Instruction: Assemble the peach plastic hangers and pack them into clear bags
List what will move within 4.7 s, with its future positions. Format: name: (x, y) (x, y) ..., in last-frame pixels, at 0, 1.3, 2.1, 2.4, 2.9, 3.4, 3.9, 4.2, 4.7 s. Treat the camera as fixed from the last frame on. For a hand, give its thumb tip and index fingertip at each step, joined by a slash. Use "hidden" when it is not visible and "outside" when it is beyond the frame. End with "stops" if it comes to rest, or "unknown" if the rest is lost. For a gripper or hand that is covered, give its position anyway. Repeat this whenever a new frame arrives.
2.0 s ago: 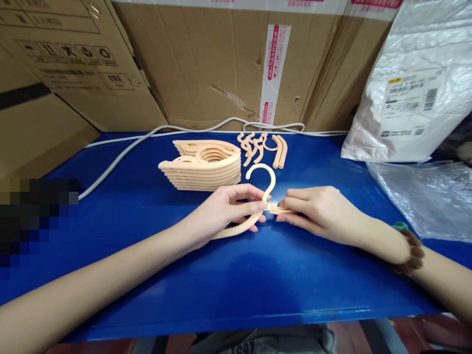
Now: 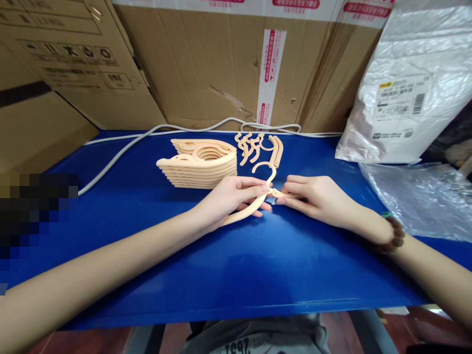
peach hanger arm without hook: (285, 197) (281, 200) (289, 203) stops
left hand: (272, 188)/(274, 188) (273, 196)/(271, 194) (273, 200)/(276, 196) (275, 203)/(277, 199) (275, 200)/(276, 198) (274, 197)/(276, 194) (273, 200)/(273, 200) stops
right hand: (279, 200)/(286, 203) (276, 204)/(283, 209) (284, 215)/(286, 212) (285, 219)/(284, 215) (286, 211)/(284, 207) (283, 210)/(282, 207) (282, 211)/(279, 209) stops

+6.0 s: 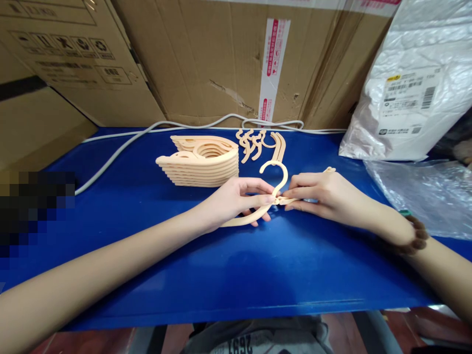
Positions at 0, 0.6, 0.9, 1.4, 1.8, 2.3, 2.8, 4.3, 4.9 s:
peach hanger arm with hook: (262, 210) (262, 213) (262, 213) (261, 212) (262, 210) (262, 210) (259, 204) (291, 173) (292, 180)
peach hanger arm without hook: (296, 199) (296, 201) (295, 203) (296, 203) (294, 205) (294, 205) (293, 203) (294, 212) (296, 206)
left hand: (277, 201)/(278, 200) (276, 205)/(276, 203) (277, 206)/(276, 205) (277, 204)/(274, 202) (276, 201)/(276, 201) (276, 200)/(280, 203) (275, 210)/(277, 202) (279, 219)/(280, 211) (273, 210)/(276, 206)
right hand: (290, 207)/(282, 205) (285, 217)/(280, 210) (284, 218)/(278, 213) (285, 215)/(277, 211) (283, 212)/(277, 211) (283, 209)/(280, 211) (284, 212)/(293, 198) (292, 184)/(290, 185) (295, 179)/(294, 180)

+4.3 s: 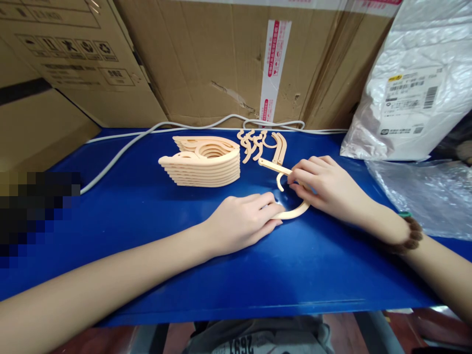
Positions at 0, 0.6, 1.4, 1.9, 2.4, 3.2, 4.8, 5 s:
peach hanger arm without hook: (295, 212) (297, 206) (296, 203) (295, 205) (295, 205) (295, 205) (309, 212) (309, 215)
small peach hanger connector: (248, 148) (248, 148) (248, 148) (248, 148) (248, 152) (252, 163) hidden (244, 200)
small peach hanger connector: hidden hidden hidden hidden hidden (252, 154) (247, 187) (247, 187)
left hand: (280, 219)/(281, 211) (274, 210)/(277, 206) (272, 206)/(275, 196) (274, 207)/(270, 203) stops
right hand: (293, 184)/(291, 185) (296, 179)/(295, 180) (298, 179)/(287, 175) (269, 159)/(259, 154) (262, 168)/(249, 162) (265, 181)/(255, 177) (296, 190)/(284, 179) (296, 190)/(285, 181)

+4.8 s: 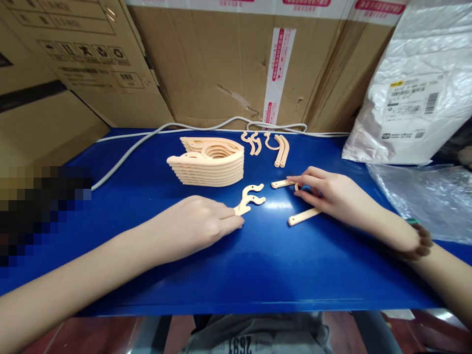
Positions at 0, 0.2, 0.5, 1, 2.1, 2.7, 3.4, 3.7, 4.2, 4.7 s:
peach hanger arm with hook: (299, 182) (298, 181) (300, 180) (303, 180) (357, 192) (313, 182) (307, 176) (309, 173) (306, 175) (305, 175)
peach hanger arm without hook: (310, 213) (310, 216) (310, 216) (310, 207) (291, 228) (290, 211) (288, 210) (289, 209) (287, 215) (288, 216)
small peach hanger connector: hidden (248, 199) hidden hidden (254, 205) (261, 201) (257, 212) (257, 210) (263, 212) (264, 211)
right hand: (297, 191)/(286, 181) (297, 191)/(287, 183) (308, 204)/(300, 200) (303, 214)/(302, 215) (291, 231)/(278, 224) (288, 217)/(289, 211) (285, 215)/(280, 205) (286, 213)/(280, 204) (285, 219)/(278, 208) (284, 220)/(279, 210)

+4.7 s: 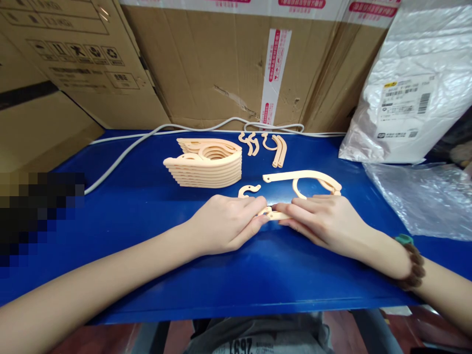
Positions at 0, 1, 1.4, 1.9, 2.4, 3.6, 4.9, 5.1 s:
peach hanger arm with hook: (303, 175) (296, 180) (294, 185) (293, 184) (294, 181) (298, 178) (305, 172) (305, 172)
peach hanger arm without hook: (287, 216) (282, 212) (284, 213) (284, 213) (282, 213) (283, 211) (300, 226) (298, 223)
small peach hanger connector: (263, 211) (260, 211) (261, 211) (261, 213) (259, 213) (258, 209) (236, 193) (261, 185)
left hand: (267, 217)/(259, 215) (266, 214)/(249, 208) (266, 213)/(249, 210) (265, 214)/(248, 213) (261, 213)/(248, 214) (261, 209)/(249, 209) (257, 224)/(263, 222) (260, 214)/(267, 215)
right hand: (284, 220)/(278, 210) (279, 217)/(275, 211) (277, 219)/(275, 216) (277, 218)/(275, 215) (276, 219)/(275, 213) (279, 220)/(272, 205) (309, 182)/(297, 181) (309, 181)/(297, 182)

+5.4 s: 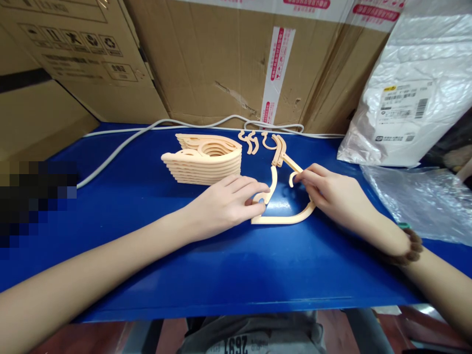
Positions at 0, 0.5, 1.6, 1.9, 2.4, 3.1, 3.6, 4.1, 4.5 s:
peach hanger arm with hook: (301, 172) (298, 177) (293, 182) (289, 187) (285, 202) (284, 242) (286, 243) (264, 231) (267, 229)
peach hanger arm without hook: (286, 220) (283, 221) (284, 220) (285, 221) (281, 232) (252, 251) (270, 218) (245, 194) (243, 192)
small peach hanger connector: (268, 196) (267, 196) (271, 206) (269, 210) (268, 210) (269, 215) (294, 211) (272, 187) (269, 187)
small peach hanger connector: (249, 186) (249, 186) (249, 186) (249, 186) (249, 186) (249, 186) (275, 179) (344, 167) (313, 179)
left hand: (256, 202)/(258, 207) (254, 200)/(256, 202) (262, 212)/(260, 207) (262, 214)/(264, 209) (257, 204)/(259, 204) (270, 223)/(263, 217) (280, 213)/(279, 216) (269, 205)/(269, 201) (279, 234)/(278, 227)
right hand: (306, 183)/(295, 184) (297, 185)/(295, 180) (293, 187)/(294, 183) (292, 191)/(293, 188) (286, 205)/(288, 205) (275, 193)/(273, 192) (286, 172)/(282, 172) (337, 148)/(329, 144) (307, 182)/(306, 194)

